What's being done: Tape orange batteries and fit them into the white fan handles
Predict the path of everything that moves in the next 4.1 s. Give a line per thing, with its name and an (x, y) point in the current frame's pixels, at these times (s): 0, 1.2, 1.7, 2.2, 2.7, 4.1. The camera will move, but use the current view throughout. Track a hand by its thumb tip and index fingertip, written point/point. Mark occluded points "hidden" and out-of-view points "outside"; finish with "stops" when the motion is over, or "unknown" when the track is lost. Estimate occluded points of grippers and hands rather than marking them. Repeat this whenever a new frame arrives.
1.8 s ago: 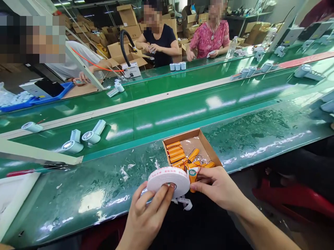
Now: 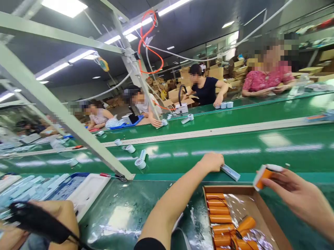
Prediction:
white tape roll: (178, 218) (178, 218) (174, 218) (171, 217) (187, 243) outside
orange battery: (264, 178) hidden (235, 146) stops
white fan handle: (228, 171) (234, 160) (240, 155) stops
left hand: (217, 168)/(219, 169) (239, 155)/(234, 154) (208, 143)/(203, 139) (164, 237)/(168, 216) (181, 249)/(180, 235) outside/(202, 244)
right hand: (257, 176)/(256, 169) (230, 168)/(232, 166) (236, 190)/(236, 187) unknown

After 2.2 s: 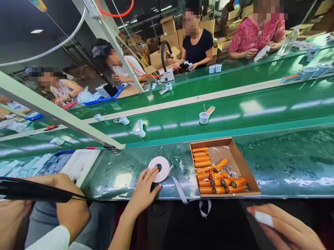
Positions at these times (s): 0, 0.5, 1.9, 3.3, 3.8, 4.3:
white tape roll: (159, 169) (171, 177) (197, 183) (142, 171) (134, 174) (134, 174)
white fan handle: (140, 130) (140, 130) (140, 130) (140, 130) (155, 123) (200, 135)
left hand: (157, 187)/(159, 173) (171, 190)/(170, 181) (180, 191)/(187, 184) (161, 177)/(158, 171) (169, 135)/(169, 132) (220, 131)/(222, 131)

